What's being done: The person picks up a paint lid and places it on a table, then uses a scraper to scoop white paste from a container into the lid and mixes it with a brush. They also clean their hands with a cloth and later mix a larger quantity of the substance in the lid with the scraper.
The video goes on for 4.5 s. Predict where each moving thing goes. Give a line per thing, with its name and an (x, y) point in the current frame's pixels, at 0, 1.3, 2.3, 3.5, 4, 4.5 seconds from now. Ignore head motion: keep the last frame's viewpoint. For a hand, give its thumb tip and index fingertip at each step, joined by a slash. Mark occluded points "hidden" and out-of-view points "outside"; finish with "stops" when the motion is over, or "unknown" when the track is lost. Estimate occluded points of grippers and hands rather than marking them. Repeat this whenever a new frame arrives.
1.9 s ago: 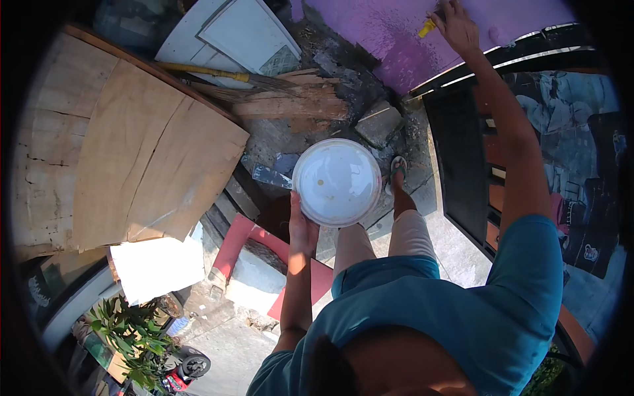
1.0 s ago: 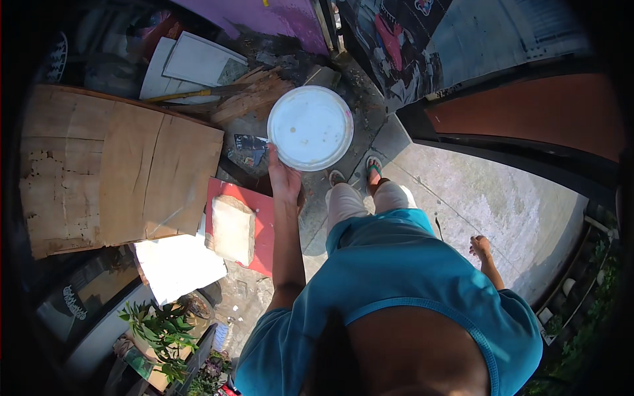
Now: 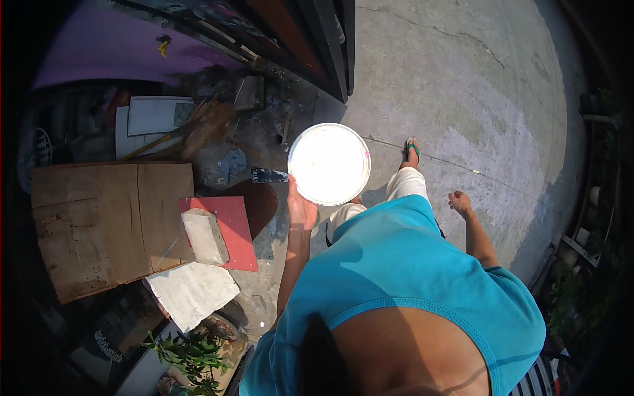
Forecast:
round white bucket lid: (329, 164) outside hidden hidden hidden hidden
black-bladed putty scraper: (272, 176) outside outside hidden hidden hidden
left hand: (286, 176)/(300, 164) outside outside unknown
right hand: (449, 195)/(450, 198) (482, 55)/(485, 63) outside outside unknown

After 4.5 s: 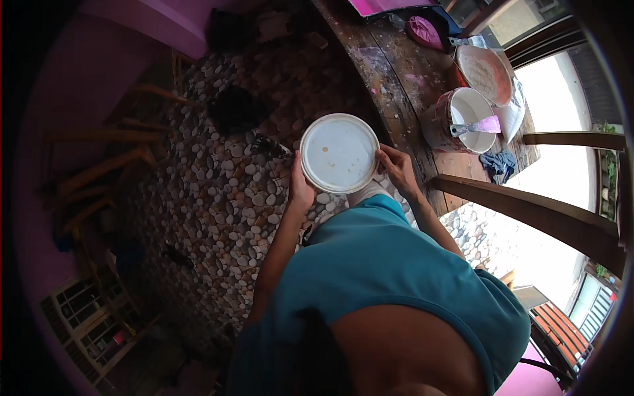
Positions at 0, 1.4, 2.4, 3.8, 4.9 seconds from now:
round white bucket lid: (340, 153) (389, 63) stops
black-bladed putty scraper: (276, 149) (361, 20) (388, 15) (476, 81) (477, 87)
left hand: (295, 152)/(311, 144) (339, 26)/(340, 30) (370, 26)/(373, 27) (269, 74)/(270, 78) (282, 68)/(283, 71)
right hand: (379, 150)/(373, 146) (415, 83)/(422, 86) (360, 26)/(382, 29) (488, 92)/(487, 88) (484, 96)/(485, 94)

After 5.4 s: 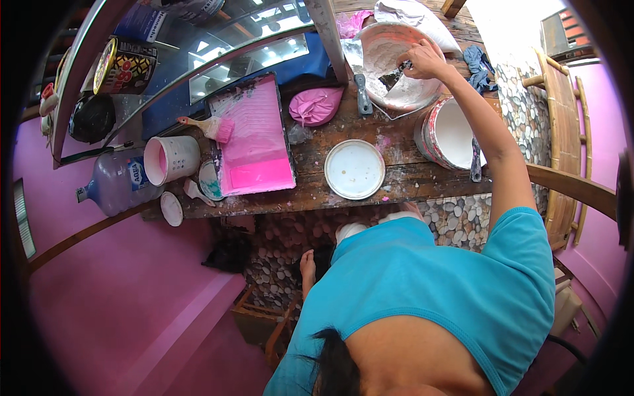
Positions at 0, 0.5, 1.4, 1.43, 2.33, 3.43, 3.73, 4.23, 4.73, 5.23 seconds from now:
black-bladed putty scraper: (396, 74) (403, 70) (395, 120) (393, 126) (370, 167) (382, 177) (377, 172) (385, 161) (378, 162) (376, 169)
left hand: (310, 251)/(312, 249) (308, 247)/(311, 246) (299, 231)/(301, 230) stops
right hand: (408, 70)/(401, 64) (417, 65)/(410, 56) (432, 122)/(428, 107) (426, 131)/(421, 116) (396, 175)/(390, 165) (397, 188)/(400, 179) (389, 183)/(392, 173) (403, 169)/(405, 159) (390, 168)/(391, 158) (390, 175)/(392, 165)

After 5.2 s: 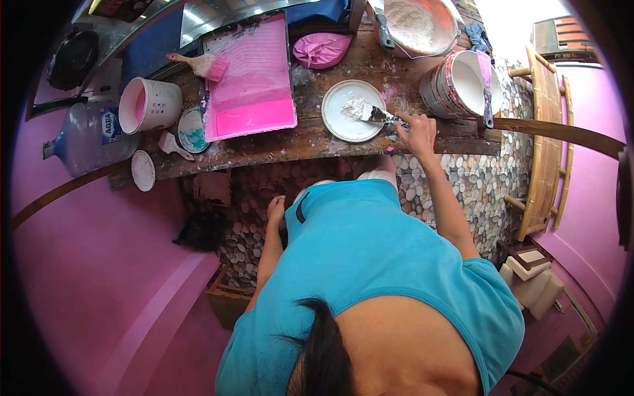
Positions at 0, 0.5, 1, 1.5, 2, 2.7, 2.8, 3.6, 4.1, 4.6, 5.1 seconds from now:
black-bladed putty scraper: (382, 117) (385, 113) (368, 108) (376, 115) (387, 111) (375, 112) (374, 111) (376, 109) (361, 99) (369, 120) (358, 108)
left hand: (282, 196)/(284, 195) (283, 194)/(284, 193) (282, 188)/(283, 188) (323, 146)/(315, 131) (339, 135)/(315, 104) stops
right hand: (397, 124)/(399, 115) (401, 123)/(403, 113) (384, 117)/(386, 107) (389, 122)/(391, 113) (399, 121)/(402, 112) (388, 119)/(393, 111) (387, 118)/(392, 112) (388, 119)/(390, 110) (382, 118)/(376, 106) (388, 143)/(378, 130) (373, 126)/(366, 115)

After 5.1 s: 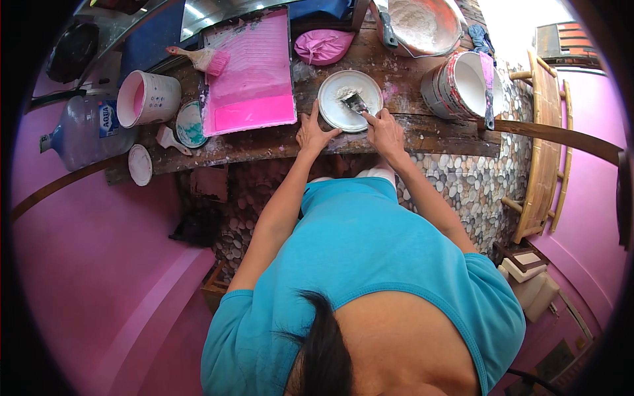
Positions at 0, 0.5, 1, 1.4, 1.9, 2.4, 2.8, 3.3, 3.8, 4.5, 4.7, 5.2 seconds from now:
black-bladed putty scraper: (358, 106) (360, 103) (371, 120) (351, 98) (373, 119) (364, 113) (354, 102) (362, 112) (360, 113) (357, 95) (351, 95) (366, 115)
right hand: (372, 125)/(365, 113) (377, 123)/(369, 111) (386, 142)/(378, 129) (368, 119)/(361, 107) (387, 142)/(380, 129) (378, 135)/(372, 122) (369, 126)/(361, 112) (376, 137)/(370, 122) (372, 136)/(366, 121) (370, 114)/(363, 103) (365, 115)/(358, 104) (380, 140)/(374, 126)

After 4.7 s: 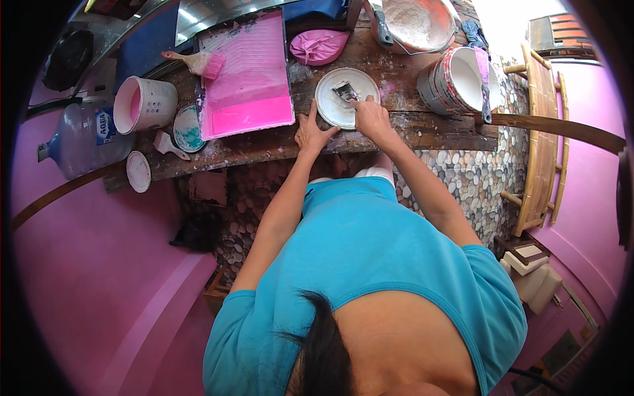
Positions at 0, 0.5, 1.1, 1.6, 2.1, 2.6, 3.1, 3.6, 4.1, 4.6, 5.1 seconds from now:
black-bladed putty scraper: (347, 94) (363, 114) (366, 103) (369, 117) (364, 108) (365, 114) (353, 116) (353, 101) (366, 105) (369, 109) (372, 111)
right hand: (362, 113)/(355, 102) (378, 138)/(371, 124) (381, 125)/(372, 112) (380, 139)/(375, 126) (378, 127)/(371, 114) (378, 135)/(371, 121) (368, 135)/(361, 122) (366, 119)/(360, 107) (379, 127)/(375, 113) (382, 129)/(376, 116) (384, 129)/(379, 116)

